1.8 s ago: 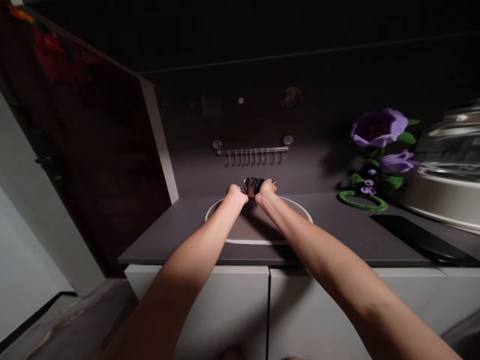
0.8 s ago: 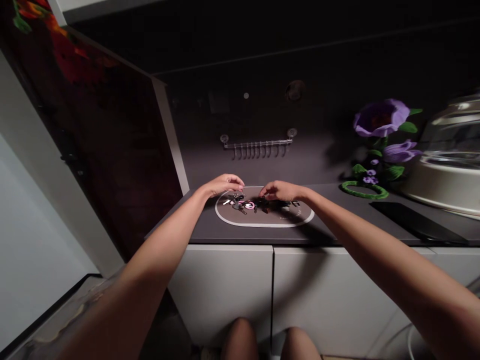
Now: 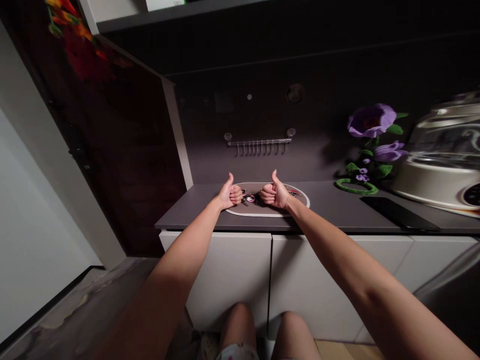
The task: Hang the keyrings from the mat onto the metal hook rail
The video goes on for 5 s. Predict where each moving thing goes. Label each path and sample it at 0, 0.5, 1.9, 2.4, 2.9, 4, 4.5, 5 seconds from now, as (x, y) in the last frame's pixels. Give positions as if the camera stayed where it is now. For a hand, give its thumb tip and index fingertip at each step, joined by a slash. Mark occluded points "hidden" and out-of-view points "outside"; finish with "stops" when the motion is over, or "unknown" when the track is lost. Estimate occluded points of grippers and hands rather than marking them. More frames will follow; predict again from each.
small keyring with dark metal keys: (237, 190) (237, 190) (237, 190) (235, 184) (236, 184) (236, 158) (236, 160) (238, 161)
left hand: (230, 172)/(230, 191) (236, 176)/(236, 177) (237, 185)/(236, 187) (236, 179)/(234, 181) (236, 178)/(235, 179) (231, 181)/(233, 185) stops
right hand: (277, 170)/(275, 190) (245, 177)/(244, 176) (242, 189)/(241, 189) (238, 182)/(237, 182) (238, 179)/(240, 181) (240, 152)/(239, 152) (238, 156)/(239, 156) (239, 160)/(238, 159)

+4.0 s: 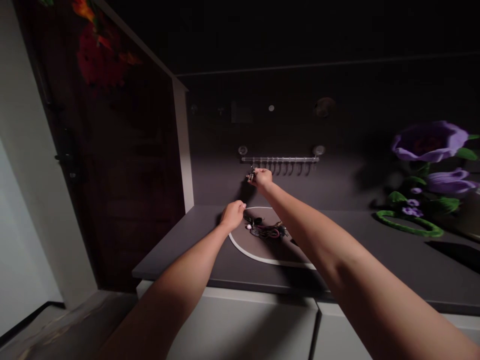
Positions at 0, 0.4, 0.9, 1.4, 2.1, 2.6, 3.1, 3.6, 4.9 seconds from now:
keyring with silver key: hidden hidden hidden hidden hidden (250, 219) (249, 213) (250, 212) (260, 195)
left hand: (244, 205)/(245, 210) (243, 204)/(244, 209) (243, 204)/(244, 209) (242, 204)/(245, 208) (248, 216)/(252, 215) (249, 214)/(249, 216) (248, 205)/(247, 206) stops
right hand: (255, 170)/(255, 170) (253, 175)/(254, 174) (254, 179)/(254, 178) (254, 181)/(255, 177) (259, 213)/(255, 211) (259, 216)/(254, 214) (255, 215)/(254, 212) (252, 210)/(251, 207) (262, 187)/(265, 190)

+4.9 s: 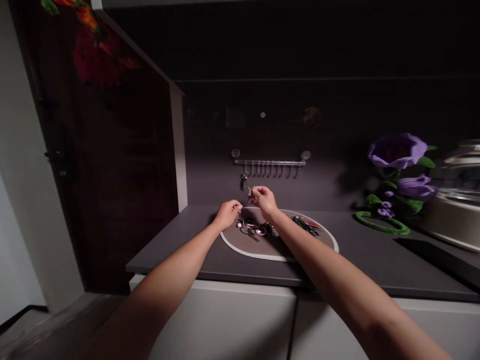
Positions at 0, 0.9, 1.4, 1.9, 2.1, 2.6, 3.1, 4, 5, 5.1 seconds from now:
keyring with silver key: (250, 195) (250, 178) stops
keyring with pink loop and bead: (255, 230) (255, 230) (255, 230) (255, 230) (255, 230) (255, 230) (255, 230) (243, 221) (239, 218) (239, 217)
left hand: (241, 206)/(242, 210) (240, 206)/(241, 211) (240, 206)/(241, 210) (240, 207)/(241, 209) (242, 210)/(243, 212) (245, 220)/(247, 218) (245, 220)/(243, 220) (240, 201)/(237, 204) (240, 194)/(238, 197) (240, 195)/(239, 197)
right hand: (252, 188)/(255, 190) (252, 174)/(253, 174) (251, 178)/(254, 176) (254, 185)/(255, 179) (255, 190)/(255, 184) (251, 214)/(248, 212) (248, 216)/(244, 216) (246, 213)/(243, 214) (242, 206)/(242, 207) (242, 205)/(242, 207)

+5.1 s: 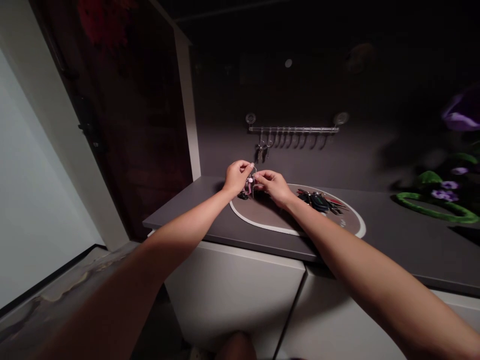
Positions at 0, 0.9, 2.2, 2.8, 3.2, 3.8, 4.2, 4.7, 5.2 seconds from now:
keyring with pink loop and bead: (249, 186) (255, 181) (271, 154) (272, 158) stops
keyring with brown leather strap: hidden hidden (266, 192) (266, 192) (266, 192) (266, 192) (266, 192) (259, 195) (256, 190)
left hand: (253, 165)/(252, 168) (253, 165)/(254, 171) (256, 173)/(259, 177) (253, 173)/(257, 177) (252, 172)/(256, 177) (255, 177)/(259, 181) (255, 183)/(258, 185) (253, 189)/(254, 192) (253, 178)/(254, 182)
right hand: (254, 175)/(254, 177) (265, 166)/(266, 169) (279, 139)/(280, 142) (278, 144)/(279, 147) (279, 148)/(280, 149) (270, 164)/(270, 163) (265, 185)/(262, 184) (264, 191)/(259, 191) (261, 187)/(257, 186)

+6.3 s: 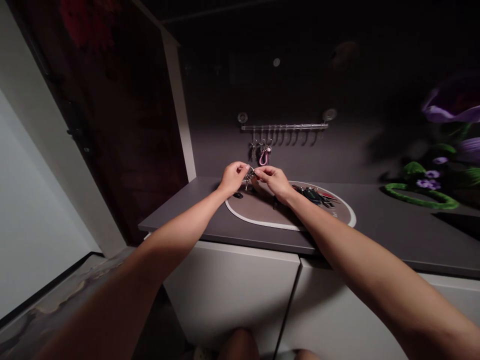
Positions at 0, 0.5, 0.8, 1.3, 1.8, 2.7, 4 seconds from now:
keyring with brown leather strap: (252, 180) (253, 182) (256, 181) (267, 177) (275, 156) stops
left hand: (249, 167)/(249, 170) (251, 167)/(251, 171) (252, 168)/(253, 170) (253, 173)/(254, 179) (253, 175)/(254, 180) (251, 173)/(253, 179) (259, 185)/(260, 185)
right hand: (255, 172)/(254, 173) (255, 174)/(256, 174) (258, 171)/(260, 173) (272, 160)/(275, 163) (280, 143)/(282, 141) (277, 148)/(279, 146) (272, 191)/(268, 191)

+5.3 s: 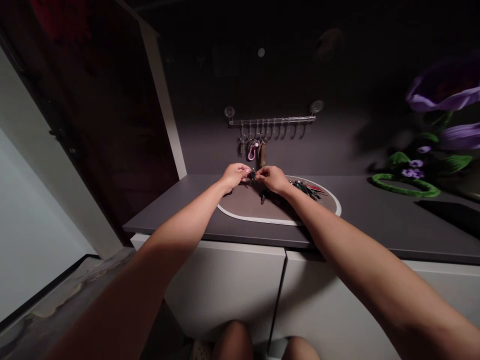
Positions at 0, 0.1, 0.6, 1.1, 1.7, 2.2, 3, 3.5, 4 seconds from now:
keyring with black-headed keys: (252, 176) (252, 175) (254, 176) (256, 172) (268, 154) (269, 142) (269, 144) (268, 140) (268, 140)
left hand: (250, 170)/(252, 171) (250, 169)/(251, 170) (255, 168)/(253, 169) (253, 168)/(255, 168) (253, 172)/(255, 178) (253, 171)/(256, 177) (251, 170)/(254, 176) (245, 167)/(249, 167) (232, 181)/(230, 183)
right hand: (257, 178)/(256, 178) (257, 175)/(256, 173) (255, 170)/(256, 172) (257, 167)/(261, 169) (270, 148)/(272, 151) (271, 131)/(270, 134) (271, 137)/(270, 139) (260, 151)/(257, 154) (250, 184)/(249, 187)

